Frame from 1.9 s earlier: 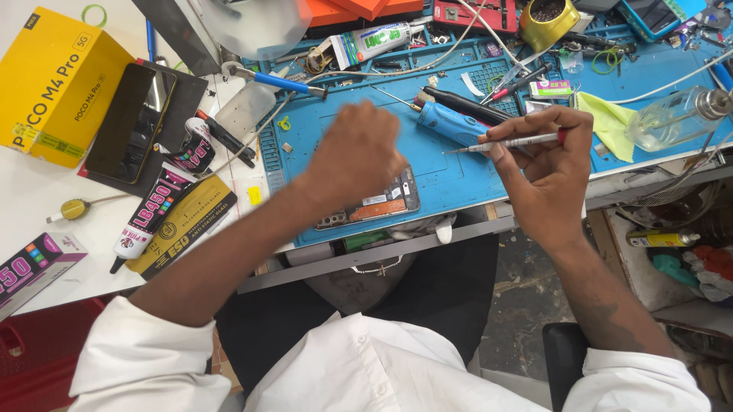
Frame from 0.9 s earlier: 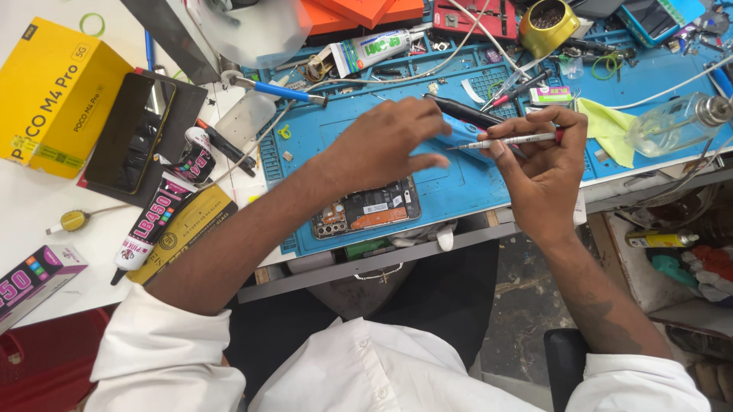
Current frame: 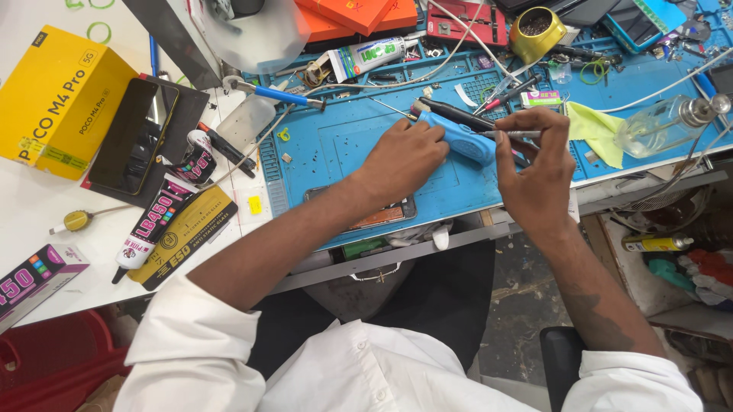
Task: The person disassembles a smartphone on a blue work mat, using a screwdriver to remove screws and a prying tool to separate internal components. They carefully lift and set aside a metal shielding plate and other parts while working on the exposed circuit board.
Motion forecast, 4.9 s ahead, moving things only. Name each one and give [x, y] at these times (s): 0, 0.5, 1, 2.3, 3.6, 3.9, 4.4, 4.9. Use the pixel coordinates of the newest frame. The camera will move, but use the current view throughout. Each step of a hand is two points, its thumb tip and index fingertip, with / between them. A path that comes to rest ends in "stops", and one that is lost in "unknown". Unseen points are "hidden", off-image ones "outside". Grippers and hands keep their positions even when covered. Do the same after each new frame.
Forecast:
slim silver screwdriver with red cap: [512, 134] [549, 133] [442, 193] hidden [430, 198] [430, 201] [444, 192] [478, 164]
left hand: [434, 159]/[435, 156] [448, 162]/[449, 160] [333, 133]/[319, 130] [349, 228]/[362, 202] [355, 230]/[366, 198] [357, 230]/[369, 197] [366, 226]/[372, 201] [360, 169]/[357, 161]
right hand: [497, 134]/[522, 114] [526, 133]/[566, 117] [430, 204]/[434, 176] [412, 214]/[421, 199] [422, 213]/[425, 181] [426, 212]/[427, 183] [435, 206]/[445, 177] [462, 177]/[496, 152]

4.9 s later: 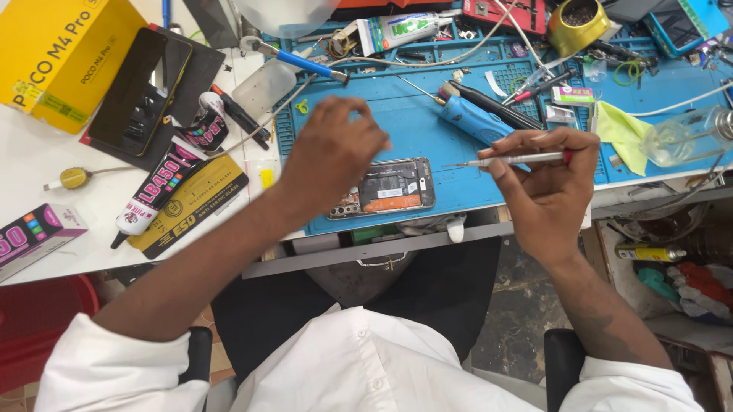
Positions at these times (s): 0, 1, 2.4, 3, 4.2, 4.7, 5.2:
slim silver screwdriver with red cap: [512, 159] [396, 197] [377, 206] [377, 208] [380, 209] [384, 198] [406, 155]
left hand: [384, 151]/[381, 143] [316, 203]/[326, 186] [319, 203]/[332, 183] [313, 201]/[327, 180] [310, 194]/[322, 176] [309, 196]/[321, 175] [356, 178]/[346, 166]
right hand: [492, 170]/[535, 149] [391, 207]/[396, 171] [371, 217]/[380, 201] [375, 220]/[381, 199] [377, 219]/[376, 198] [382, 209]/[381, 184] [403, 166]/[421, 141]

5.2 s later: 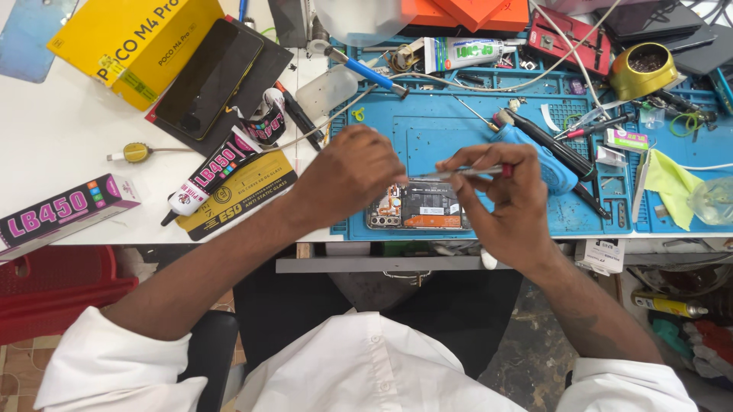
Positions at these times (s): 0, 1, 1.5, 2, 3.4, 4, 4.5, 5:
slim silver screwdriver with red cap: [464, 173] [414, 212] [410, 217] [406, 223] [414, 222] [410, 225] [416, 214] [424, 205]
left hand: [403, 186]/[395, 173] [354, 192]/[372, 170] [354, 193]/[372, 170] [353, 195]/[372, 168] [352, 196]/[374, 169] [354, 194]/[373, 170] [358, 196]/[372, 172] [368, 194]/[374, 178]
right hand: [457, 182]/[483, 162] [406, 224]/[410, 197] [403, 239]/[401, 217] [398, 235]/[407, 223] [409, 231]/[416, 211] [407, 232]/[414, 210] [415, 223]/[421, 200] [413, 215]/[425, 186]

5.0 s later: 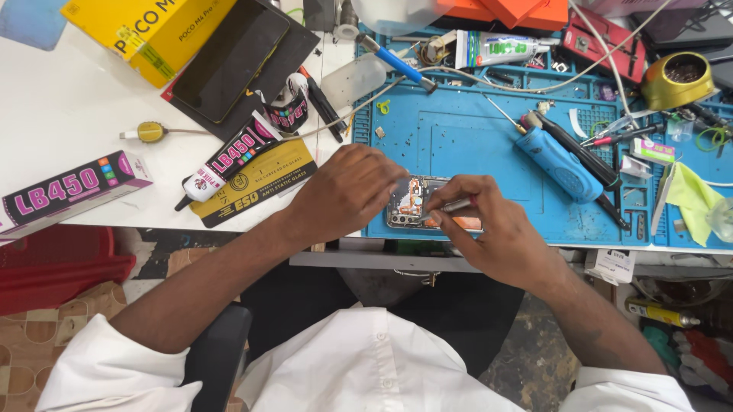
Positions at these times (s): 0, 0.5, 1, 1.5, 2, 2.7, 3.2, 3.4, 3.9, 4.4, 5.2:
slim silver screwdriver with red cap: [451, 207] [449, 209] [463, 194] [488, 175] [440, 195] [413, 190] [416, 193] [416, 193] [416, 193] [422, 197] [495, 165]
left hand: [391, 191]/[400, 175] [388, 193]/[403, 175] [398, 197]/[405, 177] [417, 161]/[415, 148] [375, 178]/[395, 157] [367, 201]/[387, 182] [367, 200]/[386, 185] [366, 201]/[383, 186] [366, 198]/[378, 188] [369, 197]/[378, 186] [388, 223]/[392, 197]
right hand: [439, 216]/[454, 187] [437, 220]/[451, 191] [449, 202]/[469, 177] [468, 183]/[499, 158] [430, 205]/[446, 180] [413, 203]/[426, 190] [413, 207]/[428, 186] [418, 203]/[425, 177] [419, 209]/[424, 190] [424, 208]/[425, 187] [483, 175]/[510, 148]

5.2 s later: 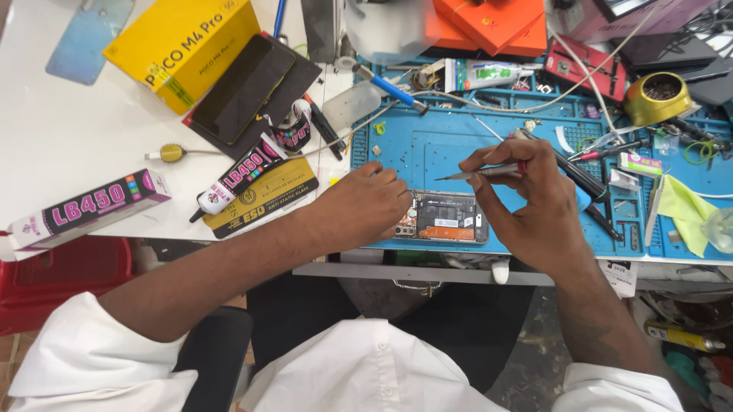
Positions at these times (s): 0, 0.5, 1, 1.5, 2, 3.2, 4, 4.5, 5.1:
slim silver screwdriver with red cap: [484, 172] [517, 165] [526, 166] [459, 196] [421, 207] hidden [400, 210] [403, 207] [407, 211]
left hand: [391, 232]/[394, 208] [389, 216]/[391, 201] [392, 215]/[392, 201] [389, 162]/[389, 157] [392, 163]/[387, 155] [377, 162]/[390, 151] [368, 179]/[373, 167] [366, 172]/[361, 162] [371, 174]/[361, 165]
right hand: [474, 182]/[496, 155] [504, 173]/[529, 147] [510, 175]/[538, 148] [445, 207]/[453, 178] [411, 222]/[416, 199] [397, 235]/[398, 216] [399, 221]/[399, 195] [404, 217]/[409, 198] [407, 224]/[403, 202]

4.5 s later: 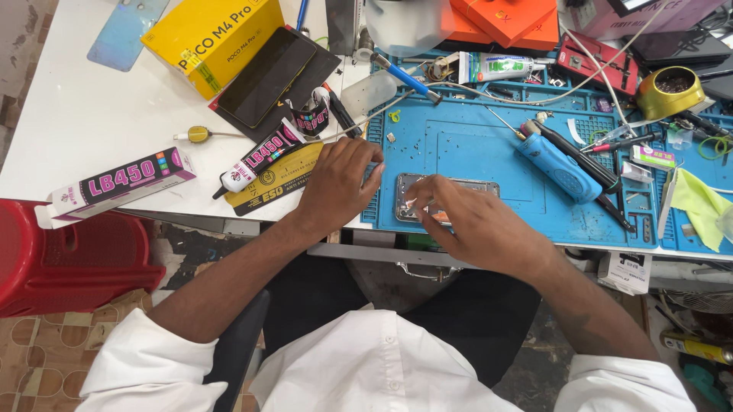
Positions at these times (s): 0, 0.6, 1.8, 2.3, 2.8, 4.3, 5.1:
slim silver screwdriver with red cap: [417, 203] [421, 207] [433, 178] [410, 192] [401, 181] [403, 192] [407, 196]
left hand: [382, 172]/[377, 162] [386, 174]/[377, 165] [382, 169]/[398, 156] [379, 184]/[394, 171] [379, 183]/[395, 165] [378, 190]/[394, 168] [373, 188]/[393, 159]
right hand: [418, 213]/[423, 194] [421, 219]/[417, 199] [422, 193]/[430, 169] [416, 205]/[420, 190] [408, 193]/[417, 181] [408, 200]/[420, 189] [406, 207]/[408, 183]

